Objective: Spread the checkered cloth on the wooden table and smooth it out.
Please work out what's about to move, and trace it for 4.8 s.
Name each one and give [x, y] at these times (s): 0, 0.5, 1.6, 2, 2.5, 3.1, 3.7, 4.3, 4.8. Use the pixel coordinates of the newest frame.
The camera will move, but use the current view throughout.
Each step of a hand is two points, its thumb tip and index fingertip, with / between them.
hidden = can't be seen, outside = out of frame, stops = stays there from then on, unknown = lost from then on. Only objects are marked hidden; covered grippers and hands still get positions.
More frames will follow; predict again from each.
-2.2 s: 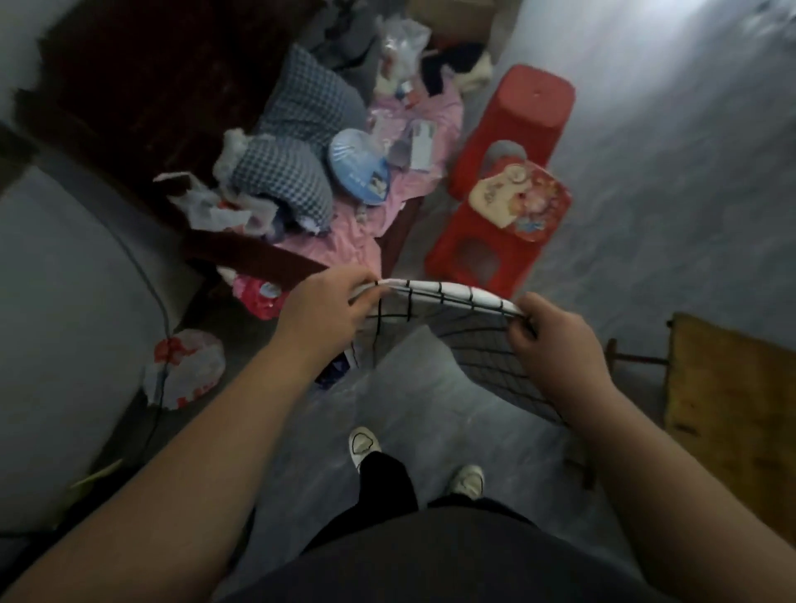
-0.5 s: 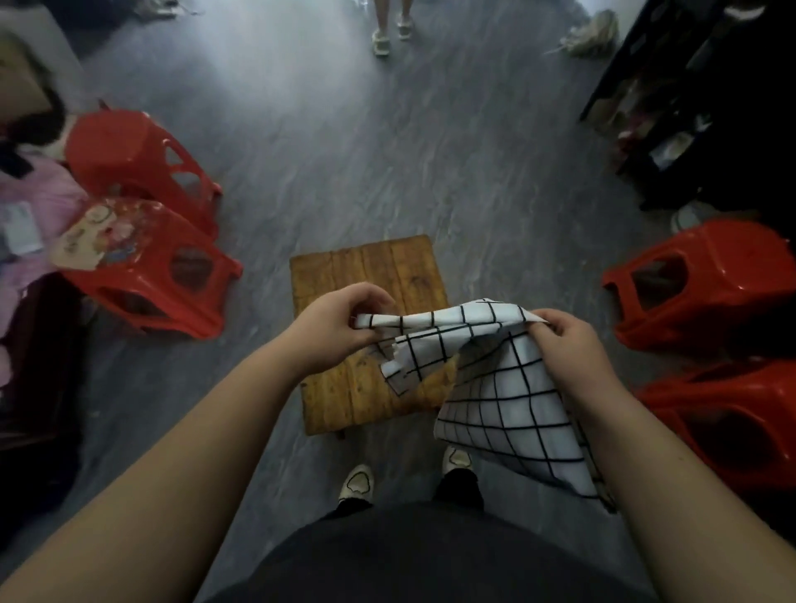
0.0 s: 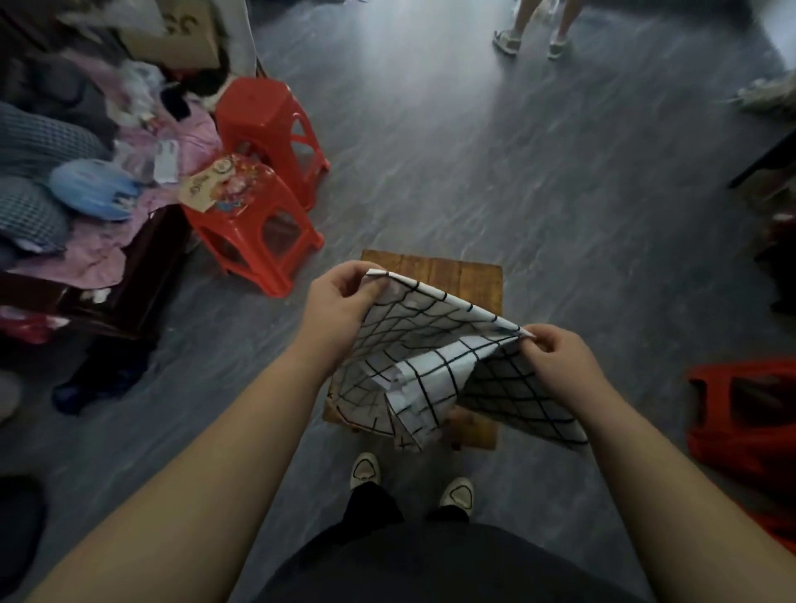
white checkered cloth: [435, 361] [385, 345] [362, 357] [355, 352] [365, 332] [385, 321] [414, 283] [442, 145] [455, 58]
left hand: [382, 282]/[386, 278] [391, 253]/[395, 253] [306, 268]/[298, 262] [274, 257]/[272, 253] [247, 216]/[259, 218] [280, 197]/[286, 199] [336, 93]/[340, 92] outside outside
right hand: [520, 342]/[508, 344] [396, 285]/[400, 246] [349, 286]/[313, 262] [323, 273]/[321, 262] [416, 250]/[431, 247] [501, 237]/[511, 235] [550, 151]/[545, 148] outside outside

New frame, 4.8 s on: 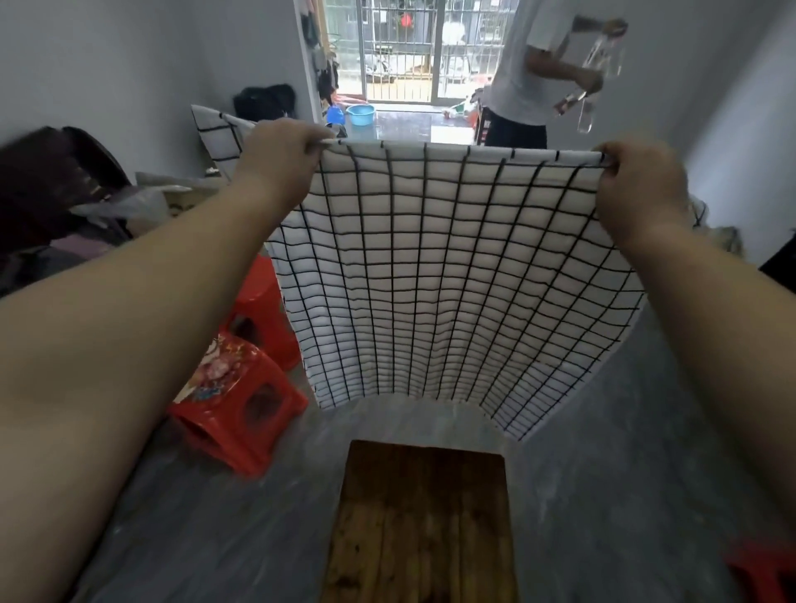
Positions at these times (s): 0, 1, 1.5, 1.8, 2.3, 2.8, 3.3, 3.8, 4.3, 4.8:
white checkered cloth: [442, 286] [420, 399] [423, 516] [411, 560] [419, 600] [415, 590] [409, 568] [409, 568] [409, 568] [426, 572]
left hand: [322, 135]/[332, 133] [278, 446]/[291, 430] outside outside outside outside outside outside outside outside
right hand: [617, 166]/[597, 158] [549, 479]/[537, 466] outside outside outside outside outside outside outside outside

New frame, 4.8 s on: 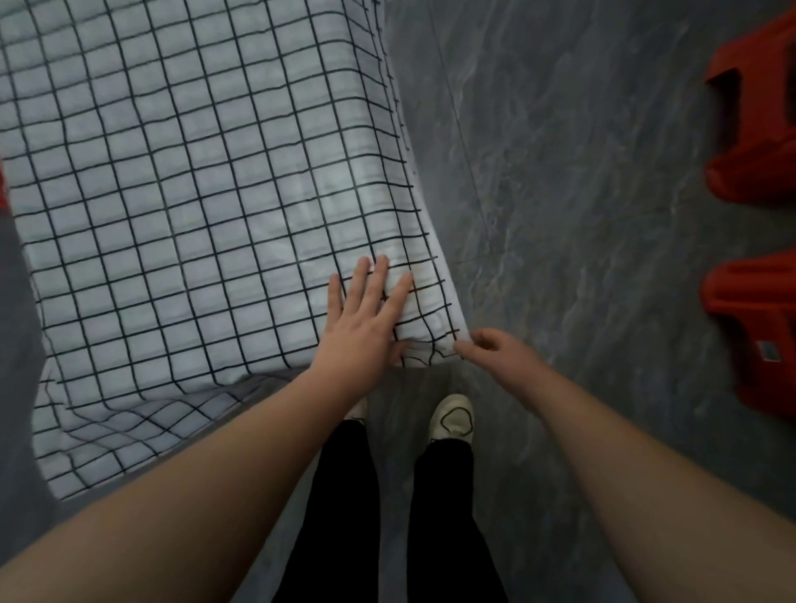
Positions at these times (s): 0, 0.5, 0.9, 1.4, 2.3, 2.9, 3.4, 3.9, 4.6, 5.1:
white checkered cloth: [218, 187] [211, 192] [211, 192] [198, 195] [200, 190] [218, 179] [218, 179] [218, 179] [202, 182] [176, 194]
left hand: [405, 339]/[405, 271] [412, 342]/[411, 276] [392, 345]/[368, 280] [390, 344]/[375, 283] [377, 341]/[367, 285] [317, 378]/[267, 308] [79, 476]/outside [107, 422]/[36, 368] [97, 449]/[119, 401] [52, 445]/[85, 446]
right hand: [450, 343]/[460, 339] [509, 367]/[509, 347] [413, 346]/[415, 287] [415, 342]/[400, 305] [409, 337]/[397, 323] [363, 356]/[349, 283] [126, 430]/[101, 365] [74, 411]/[57, 357] [77, 409]/[71, 356] [78, 407]/[61, 357]

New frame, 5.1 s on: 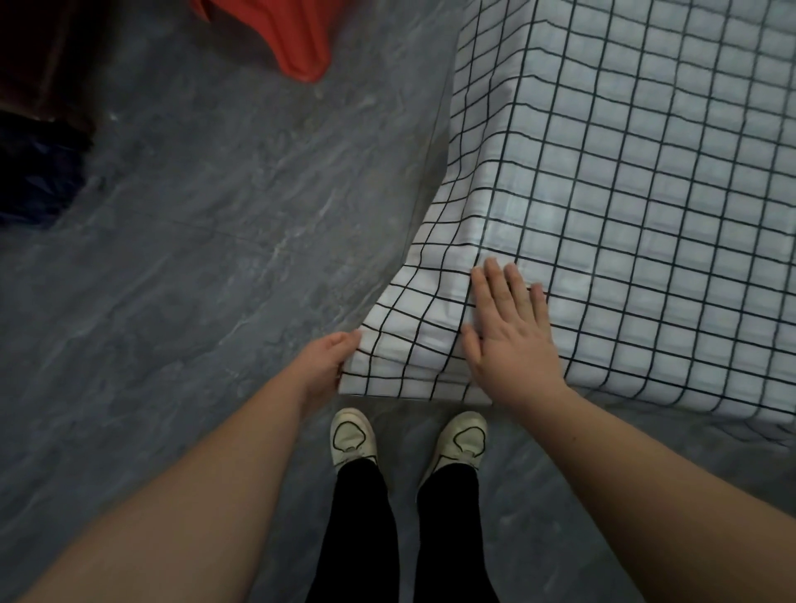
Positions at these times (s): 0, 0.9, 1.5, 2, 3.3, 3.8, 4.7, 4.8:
white checkered cloth: [634, 174] [660, 175] [660, 175] [660, 175] [660, 175] [660, 175] [652, 180] [654, 188]
left hand: [363, 333]/[373, 348] [417, 359]/[418, 286] [408, 357]/[389, 289] [460, 332]/[437, 272] [608, 224]/[610, 170] [538, 12]/outside outside outside/[492, 0]
right hand: [469, 321]/[483, 266] [468, 323]/[480, 271] [467, 326]/[479, 273] [485, 335]/[477, 274] [722, 263]/[726, 227] [612, 26]/outside outside outside

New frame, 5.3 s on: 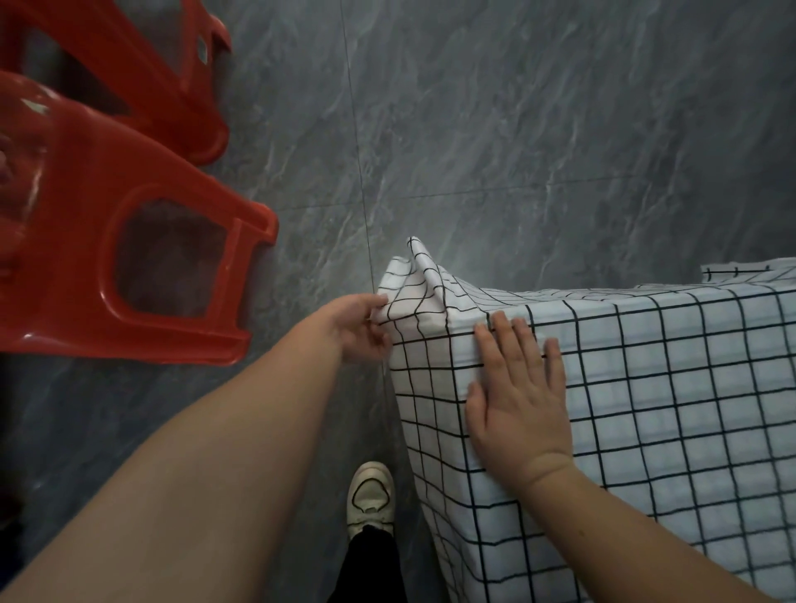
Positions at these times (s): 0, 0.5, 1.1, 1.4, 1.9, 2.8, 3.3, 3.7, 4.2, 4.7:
white checkered cloth: [647, 479] [653, 479] [645, 486] [651, 487] [675, 537] stops
left hand: [389, 301]/[388, 306] [355, 266]/[361, 268] [449, 328]/[473, 319] [430, 324]/[444, 327] [411, 339]/[418, 297] [493, 453]/[462, 384] outside outside outside outside
right hand: [477, 383]/[484, 323] [476, 383]/[484, 323] [475, 384]/[484, 323] [474, 385]/[482, 324] [474, 379]/[485, 319] [610, 476]/[581, 428] outside outside outside outside

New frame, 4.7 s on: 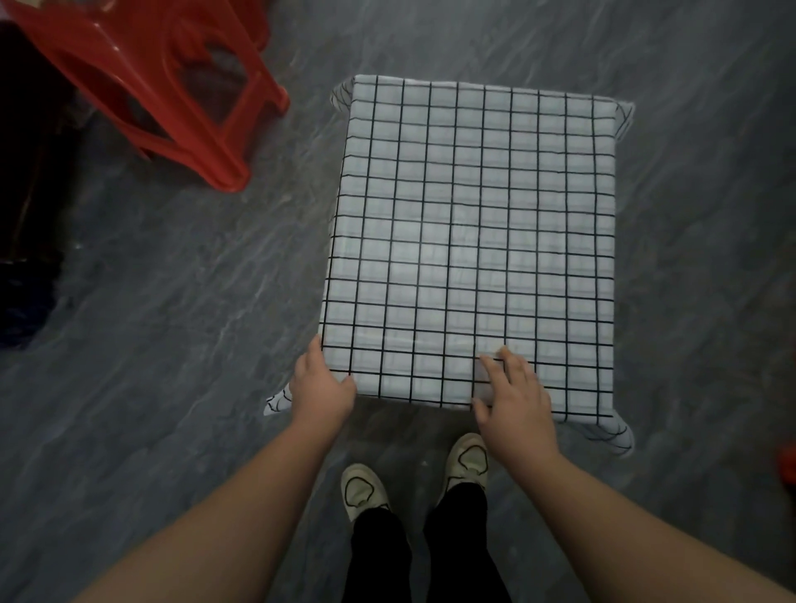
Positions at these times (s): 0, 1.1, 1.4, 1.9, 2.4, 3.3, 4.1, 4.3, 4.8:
white checkered cloth: [475, 239] [475, 239] [475, 239] [475, 239] [469, 216] [452, 241] [473, 245] stops
left hand: [350, 377]/[316, 337] [571, 237]/[569, 203] [576, 225]/[579, 185] [607, 124]/[604, 109] [615, 99]/[603, 84] [612, 102]/[596, 89] [462, 148]/[460, 113] [431, 162]/[437, 128] [460, 250]/[466, 210]
right hand: [477, 394]/[485, 351] [622, 249]/[628, 220] [608, 218]/[604, 206] [631, 138]/[621, 132] [633, 113]/[620, 92] [610, 117]/[612, 127] [495, 157]/[486, 122] [517, 158]/[514, 129] [482, 263]/[479, 226]

